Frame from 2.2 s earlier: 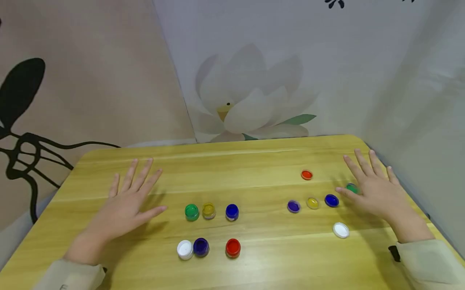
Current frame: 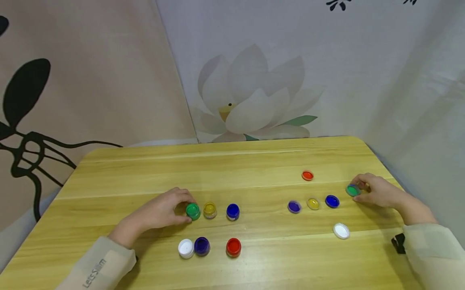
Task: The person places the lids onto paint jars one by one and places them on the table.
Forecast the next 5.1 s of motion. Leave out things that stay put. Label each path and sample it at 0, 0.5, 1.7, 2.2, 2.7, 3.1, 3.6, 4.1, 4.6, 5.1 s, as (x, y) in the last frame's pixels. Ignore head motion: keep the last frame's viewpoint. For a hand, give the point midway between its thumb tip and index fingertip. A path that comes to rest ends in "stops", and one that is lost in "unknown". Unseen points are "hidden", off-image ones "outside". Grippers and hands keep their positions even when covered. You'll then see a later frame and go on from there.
green paint jar: (193, 212) (193, 211) (188, 202) (200, 212) (217, 228) (230, 230) (236, 237) (237, 239) (237, 242) (238, 244)
green jar lid: (352, 190) (351, 190) (331, 183) (303, 186) (288, 198) (269, 214) (255, 231) (251, 234) (243, 236) (242, 239)
left hand: (190, 214) (189, 213) (186, 207) (198, 216) (216, 232) (229, 233) (237, 239) (237, 241) (239, 243) (239, 244)
right hand: (346, 192) (345, 193) (324, 185) (299, 189) (283, 202) (263, 217) (250, 235) (242, 236) (233, 237) (232, 241)

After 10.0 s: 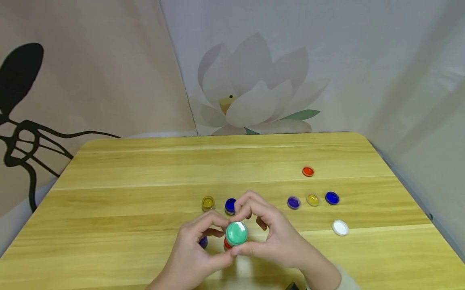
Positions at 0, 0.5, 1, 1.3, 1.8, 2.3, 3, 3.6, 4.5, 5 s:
green paint jar: (236, 237) (233, 233) (228, 223) (214, 220) (178, 208) (170, 188) (174, 185) (178, 186) stops
green jar lid: (237, 233) (234, 230) (228, 220) (213, 217) (175, 205) (168, 185) (173, 181) (176, 182) stops
left hand: (233, 240) (228, 239) (226, 227) (212, 222) (175, 210) (166, 189) (170, 185) (174, 186) (192, 190) (204, 203)
right hand: (227, 237) (224, 236) (223, 223) (247, 212) (301, 192) (317, 184) (312, 197) (308, 202) (306, 202) (311, 200)

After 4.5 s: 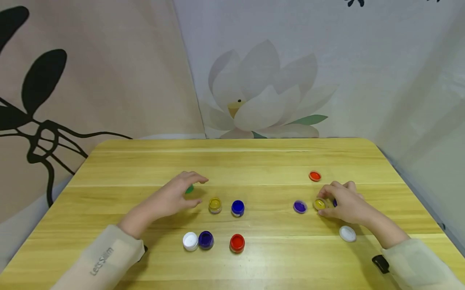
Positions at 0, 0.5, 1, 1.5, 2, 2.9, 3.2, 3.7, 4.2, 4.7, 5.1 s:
yellow paint jar: (215, 205) (215, 205) (216, 205) (207, 206) (206, 208) (232, 227) (239, 229) (242, 231) (242, 236) (244, 239) (246, 242)
yellow jar lid: (320, 204) (325, 202) (322, 201) (311, 206) (296, 211) (270, 222) (262, 223) (258, 224) (249, 227) (249, 233) (249, 238)
left hand: (200, 190) (211, 204) (214, 207) (206, 209) (204, 211) (232, 230) (239, 233) (243, 235) (245, 239) (247, 244) (248, 247)
right hand: (313, 206) (317, 204) (313, 205) (304, 210) (288, 214) (260, 224) (253, 226) (248, 229) (242, 232) (241, 238) (242, 246)

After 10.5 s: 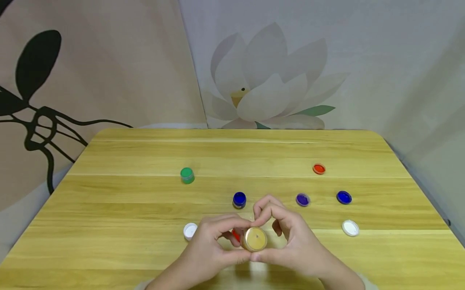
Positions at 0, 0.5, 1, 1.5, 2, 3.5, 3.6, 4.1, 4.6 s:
yellow paint jar: (252, 240) (251, 236) (246, 230) (237, 219) (206, 203) (169, 175) (169, 174) (166, 176) (166, 177)
yellow jar lid: (256, 239) (255, 233) (248, 227) (237, 216) (204, 199) (167, 171) (168, 171) (164, 173) (164, 173)
left hand: (253, 241) (251, 237) (246, 231) (239, 220) (205, 204) (165, 174) (166, 175) (163, 177) (165, 167)
right hand: (248, 242) (245, 237) (238, 229) (245, 218) (274, 200) (344, 182) (343, 184) (339, 195) (336, 202)

